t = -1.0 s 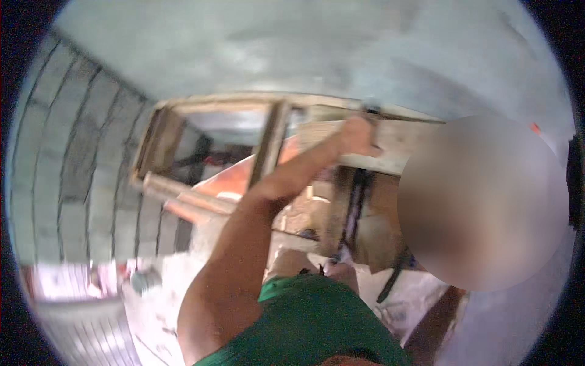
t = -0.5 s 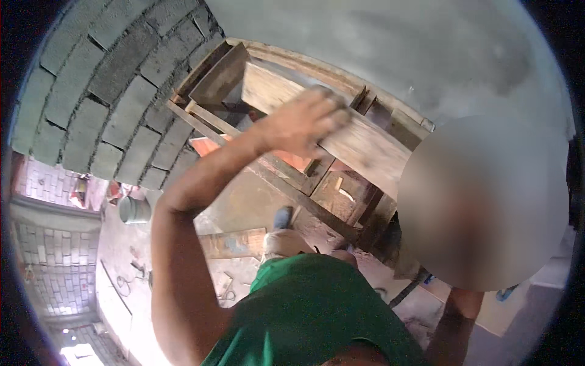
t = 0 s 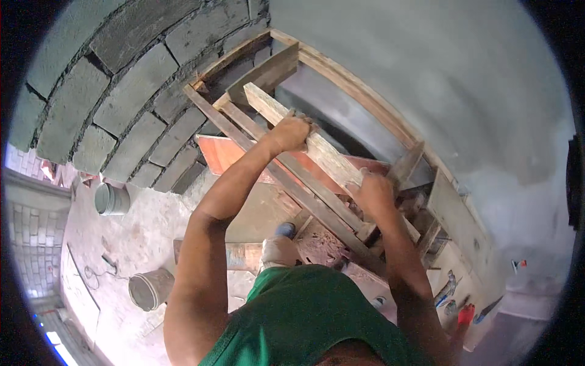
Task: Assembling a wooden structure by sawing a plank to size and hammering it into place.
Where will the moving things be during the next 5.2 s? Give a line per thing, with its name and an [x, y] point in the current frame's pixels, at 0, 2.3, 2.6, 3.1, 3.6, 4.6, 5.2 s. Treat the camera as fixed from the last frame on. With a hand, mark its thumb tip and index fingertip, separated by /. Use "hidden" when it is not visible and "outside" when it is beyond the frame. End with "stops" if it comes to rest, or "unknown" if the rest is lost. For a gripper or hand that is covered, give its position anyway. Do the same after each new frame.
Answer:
pale wooden plank: [311, 146] [310, 146] [317, 148] [301, 128] [298, 131] [311, 179] [299, 170]
left hand: [302, 145]/[313, 127] [279, 132]/[288, 120] [305, 139]/[307, 132] [336, 150]/[337, 144] [345, 154]/[343, 145] [299, 180]/[313, 177] [268, 126]/[244, 119]
right hand: [350, 182]/[363, 170] [356, 183]/[361, 173] [356, 185]/[360, 176] [380, 178]/[383, 163] [398, 209]/[402, 198] [362, 244]/[361, 247] [354, 239]/[349, 241]

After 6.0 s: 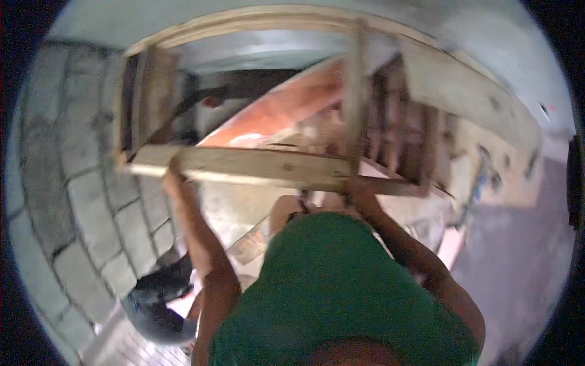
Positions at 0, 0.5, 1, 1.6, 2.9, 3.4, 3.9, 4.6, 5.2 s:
pale wooden plank: [238, 165] [249, 167] [238, 167] [241, 164] [251, 167] [236, 168] [235, 167] [237, 154] [271, 175]
left hand: [172, 164]/[175, 163] [199, 164]/[181, 154] [255, 170]/[265, 152] [255, 169]/[265, 153] [277, 167]/[280, 156] [268, 167]/[272, 159] [250, 162]/[252, 151] [244, 152]/[251, 144] [263, 181]/[273, 155]
right hand: [337, 188]/[340, 187] [332, 184]/[334, 181] [333, 180]/[337, 173] [397, 183]/[399, 176] [402, 205]/[411, 164] [348, 191]/[351, 174] [333, 179]/[337, 160] [373, 190]/[375, 180] [369, 167]/[371, 154]

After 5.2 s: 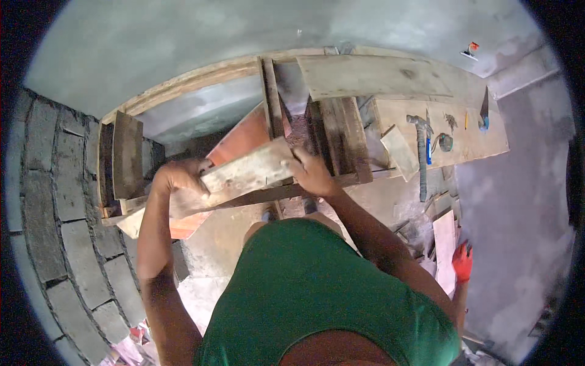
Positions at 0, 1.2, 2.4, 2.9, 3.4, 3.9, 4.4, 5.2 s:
pale wooden plank: [212, 188] [226, 164] [226, 164] [226, 164] [226, 164] [207, 172] [198, 173] [200, 173]
hand saw with blue handle: [484, 108] [484, 108] [484, 108] [490, 104] [505, 122] [497, 165] [342, 159] [285, 159]
left hand: [205, 192]/[213, 173] [156, 148]/[157, 146] [339, 185]/[336, 179] [354, 226]/[346, 224] [293, 188]/[285, 185] [230, 130]/[220, 130] [231, 133]/[219, 138] [260, 123]/[255, 124]
right hand: [285, 160]/[290, 153] [416, 178]/[409, 175] [482, 136]/[484, 131] [479, 122]/[474, 117] [495, 148]/[493, 147] [461, 178]/[456, 180] [368, 194]/[368, 186] [302, 217]/[313, 190]

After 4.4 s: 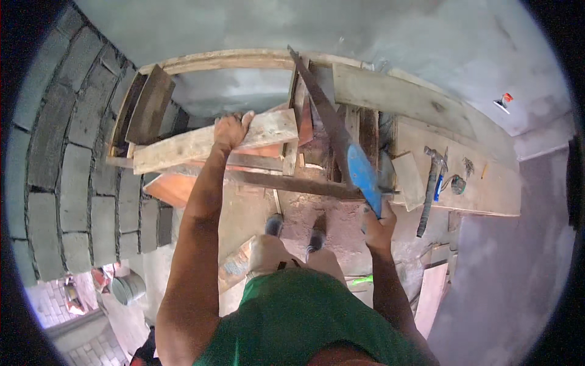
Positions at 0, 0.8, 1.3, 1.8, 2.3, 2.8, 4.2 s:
hand saw with blue handle: [343, 146] [293, 148] [297, 165] [300, 159] [317, 144] [304, 142] [277, 120]
left hand: [254, 111]/[242, 115] [284, 112]/[280, 113] [281, 113]/[279, 110] [285, 112]/[280, 111] [258, 146]/[258, 109] [260, 107]/[257, 98] [269, 99]/[266, 101]
right hand: [365, 204]/[367, 197] [292, 207]/[312, 184] [305, 226]/[321, 205] [302, 213]/[319, 196] [326, 203]/[332, 186] [316, 193]/[317, 192] [278, 171]/[296, 157]

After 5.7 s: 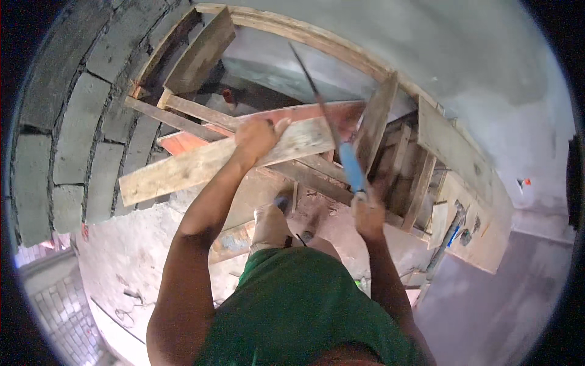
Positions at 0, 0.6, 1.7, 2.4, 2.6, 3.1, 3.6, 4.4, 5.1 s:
pale wooden plank: [225, 157] [228, 187] [231, 185] [230, 187] [233, 179] [232, 182] [231, 187] stops
hand saw with blue handle: [335, 135] [292, 116] [314, 122] [324, 134] [281, 93] [283, 99] [305, 115] [283, 98] [321, 127]
left hand: [291, 120]/[272, 129] [274, 120]/[260, 119] [274, 107]/[268, 125] [271, 109]/[265, 127] [276, 103]/[269, 121] [276, 105]/[270, 122] [275, 107]/[267, 124] [273, 104]/[269, 122] [269, 108]/[265, 126]
right hand: [361, 194]/[362, 185] [341, 148]/[338, 138] [366, 149]/[358, 144] [374, 164]/[372, 155] [319, 119]/[318, 119] [328, 128]/[325, 124] [349, 142]/[347, 136] [321, 123]/[321, 118] [373, 162]/[368, 151]

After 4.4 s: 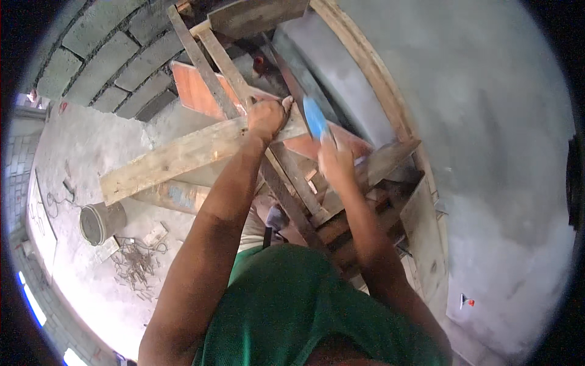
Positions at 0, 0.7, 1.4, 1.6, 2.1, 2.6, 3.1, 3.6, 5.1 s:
hand saw with blue handle: [300, 96] [318, 145] [325, 162] [297, 89] [298, 92] [316, 134] [330, 162] [330, 163] [299, 96]
right hand: [320, 142]/[323, 138] [346, 208]/[348, 195] [353, 220]/[356, 208] [323, 134]/[321, 133] [323, 142]/[325, 136] [343, 193]/[344, 183] [353, 216]/[358, 204] [350, 204]/[351, 193] [328, 144]/[326, 148]

